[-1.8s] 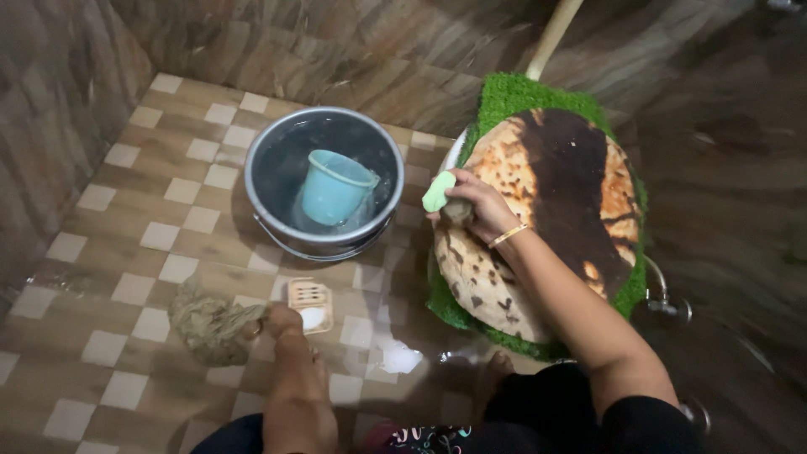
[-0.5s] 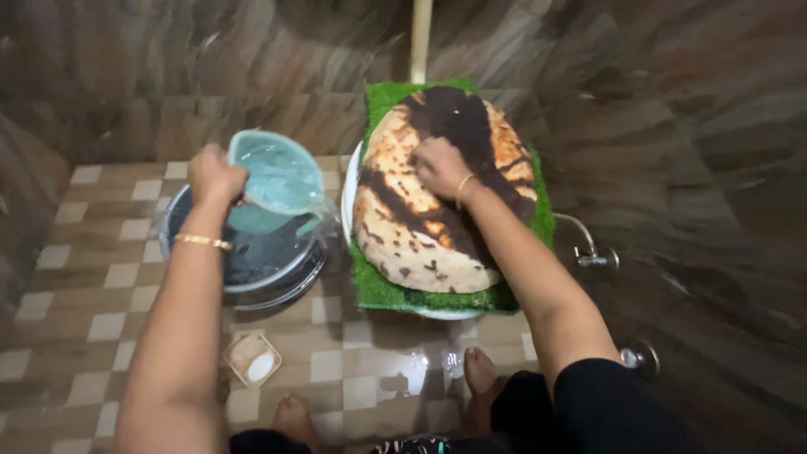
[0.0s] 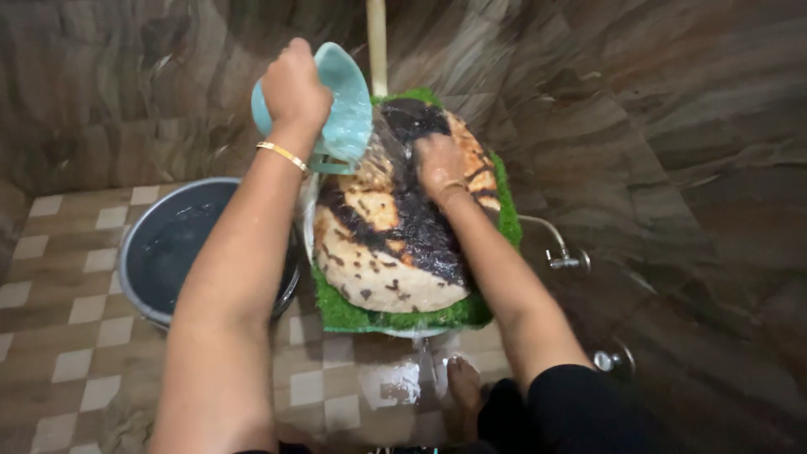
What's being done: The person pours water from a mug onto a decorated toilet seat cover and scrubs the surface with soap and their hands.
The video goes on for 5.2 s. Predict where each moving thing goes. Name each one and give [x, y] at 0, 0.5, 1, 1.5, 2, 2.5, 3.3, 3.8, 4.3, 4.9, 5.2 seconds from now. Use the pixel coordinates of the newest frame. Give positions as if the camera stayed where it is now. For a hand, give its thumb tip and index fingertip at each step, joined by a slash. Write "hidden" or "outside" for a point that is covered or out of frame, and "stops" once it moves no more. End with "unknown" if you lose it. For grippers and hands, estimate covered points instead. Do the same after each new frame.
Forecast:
light blue plastic mug: [325, 107] [352, 63] [196, 164] [229, 275] [265, 167] [294, 98] [199, 220] stops
green and brown soap pieces: hidden hidden hidden hidden [397, 177] hidden hidden hidden hidden [400, 214] hidden
left hand: [313, 86]/[306, 67] [377, 73]/[383, 64] [221, 149]/[220, 137] [238, 268]/[229, 262] [224, 158]/[215, 153] [276, 91]/[270, 72] outside/[558, 447] outside/[590, 449] [397, 237]/[371, 221] [387, 232]/[358, 193] [383, 231]/[357, 194]
right hand: [420, 163]/[419, 157] [392, 160]/[395, 151] [398, 204]/[400, 193] [387, 209]/[388, 198] [392, 197]/[382, 184] [394, 198]/[387, 182] [416, 181]/[411, 170] [410, 212]/[407, 187] [394, 235]/[389, 224] [401, 230]/[394, 213] [404, 142]/[408, 136]

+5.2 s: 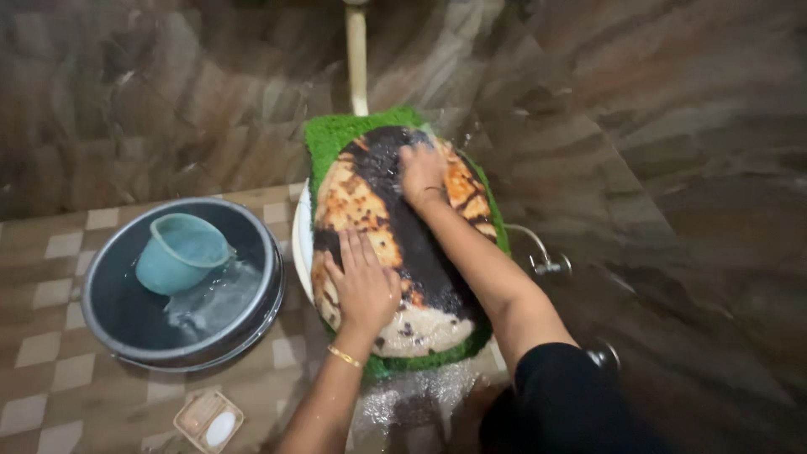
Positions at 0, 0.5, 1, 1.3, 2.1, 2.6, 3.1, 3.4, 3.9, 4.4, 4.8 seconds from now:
left hand: [387, 268]/[358, 232] [383, 259]/[368, 237] [371, 245]/[357, 214] [368, 238]/[355, 214] [372, 241]/[350, 216] [377, 243]/[347, 223] [384, 239]/[349, 221] [378, 239]/[335, 218] [349, 243]/[332, 218] [336, 244]/[340, 218] [359, 244]/[356, 221]
right hand: [396, 170]/[400, 163] [431, 185]/[435, 167] [437, 201]/[446, 191] [388, 277]/[382, 259] [420, 220]/[421, 206] [371, 179]/[370, 174] [375, 150]/[378, 137] [348, 184]/[339, 173] [402, 256]/[399, 242] [392, 312]/[385, 294] [385, 221]/[384, 213]

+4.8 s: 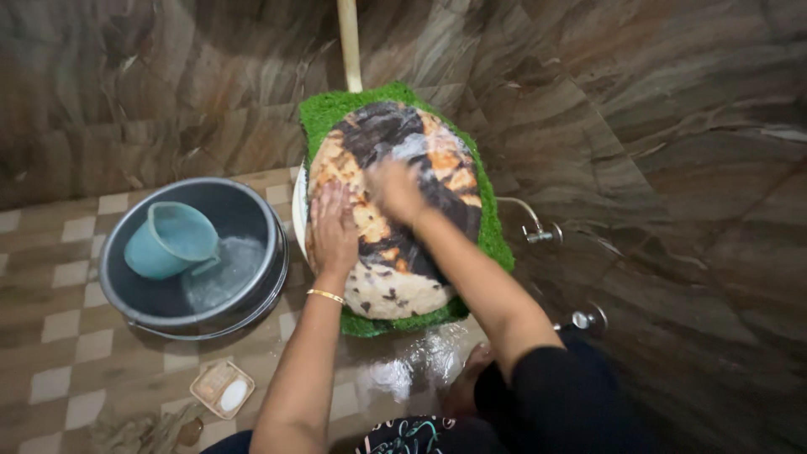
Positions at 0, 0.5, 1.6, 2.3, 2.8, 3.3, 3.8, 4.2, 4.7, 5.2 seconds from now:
left hand: [346, 203]/[344, 185] [342, 204]/[343, 186] [361, 211]/[344, 190] [350, 206]/[343, 185] [345, 207]/[341, 187] [341, 209]/[339, 188] [331, 205]/[339, 187] [345, 207]/[339, 186] [354, 215]/[335, 184] [349, 220]/[320, 187]
right hand: [375, 188]/[373, 181] [382, 229]/[380, 206] [434, 191]/[436, 186] [402, 171]/[408, 153] [429, 211]/[417, 193] [370, 211]/[366, 197] [377, 292]/[376, 283] [370, 196]/[367, 193] [395, 151]/[402, 131] [406, 132]/[411, 120]

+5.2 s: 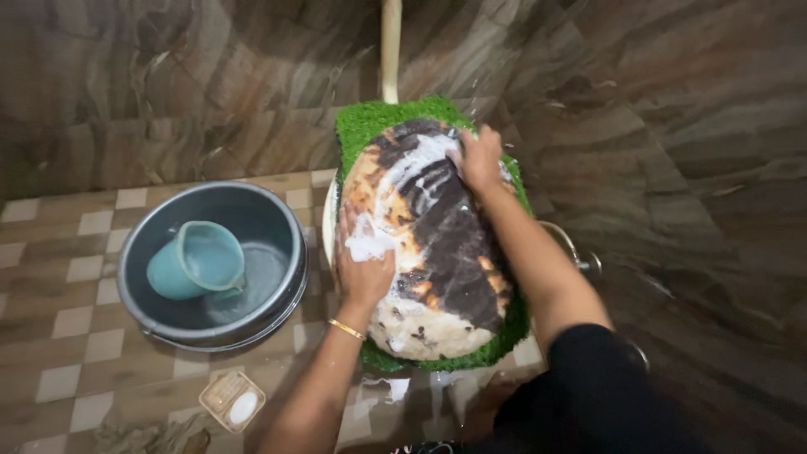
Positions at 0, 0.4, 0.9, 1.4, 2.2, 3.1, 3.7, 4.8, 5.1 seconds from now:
green and brown soap pieces: hidden hidden hidden hidden [500, 209] [512, 223] [503, 222] [513, 228] [507, 246]
left hand: [385, 242]/[357, 205] [389, 241]/[359, 209] [380, 240]/[356, 211] [375, 238]/[353, 207] [404, 196]/[404, 166] [437, 269]/[451, 242] [427, 236]/[427, 204] [457, 264]/[457, 231] [431, 306]/[435, 278]
right hand: [447, 150]/[454, 137] [397, 139]/[393, 128] [417, 165]/[413, 154] [461, 223]/[455, 211] [487, 228]/[484, 204] [487, 221]/[506, 209] [484, 222]/[500, 207] [492, 224]/[504, 213] [487, 235]/[501, 227]

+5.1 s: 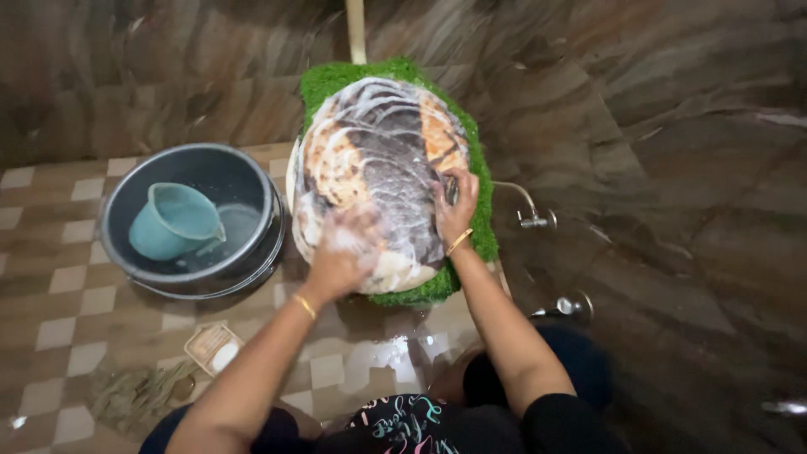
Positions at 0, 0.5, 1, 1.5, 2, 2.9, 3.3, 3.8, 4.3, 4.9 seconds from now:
green and brown soap pieces: [451, 190] [459, 187] [461, 185] [459, 185] [453, 186] [462, 182] [453, 187] [461, 183] [461, 186] [467, 187]
left hand: [379, 250]/[384, 224] [409, 175]/[406, 151] [423, 183]/[432, 164] [414, 173]/[419, 155] [413, 170]/[416, 167] [408, 204]/[417, 176] [386, 112]/[384, 84] [464, 151]/[467, 128] [398, 140]/[390, 108] [370, 194]/[373, 164]
right hand: [435, 183]/[448, 174] [444, 178]/[457, 169] [443, 177]/[460, 169] [437, 177]/[457, 168] [432, 181]/[454, 169] [444, 174]/[459, 167] [441, 182]/[448, 174] [440, 178]/[457, 166] [440, 182]/[457, 172] [451, 178]/[466, 170]

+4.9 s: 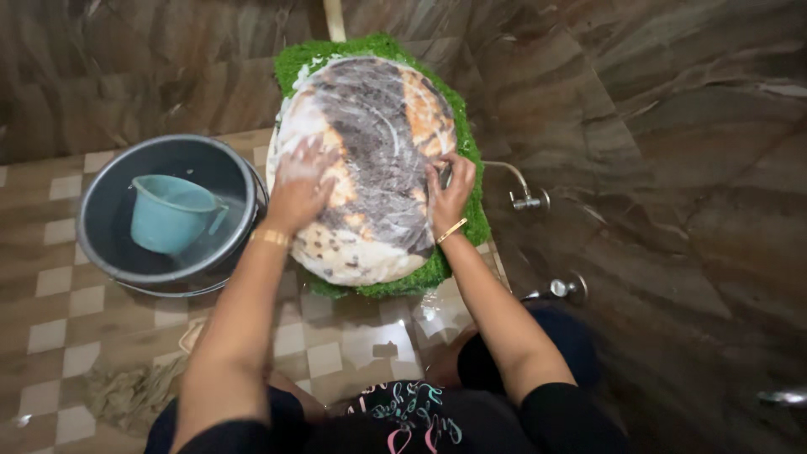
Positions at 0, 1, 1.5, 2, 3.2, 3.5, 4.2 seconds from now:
oval animal-print mat: [363, 170] [354, 153] [390, 146] [378, 162] stops
green and brown soap pieces: [445, 174] [481, 185] hidden hidden [403, 87] [372, 166] [428, 134]
left hand: [342, 185]/[344, 153] [366, 214]/[363, 212] [469, 226]/[454, 228] [360, 182]/[356, 152] [342, 165]/[320, 139] [332, 170]/[319, 145] [328, 167]/[302, 136]
right hand: [428, 166]/[444, 157] [460, 178]/[473, 171] [482, 199]/[487, 183] [380, 155]/[390, 133] [396, 93]/[395, 70] [375, 182]/[366, 167] [407, 160]/[409, 138]

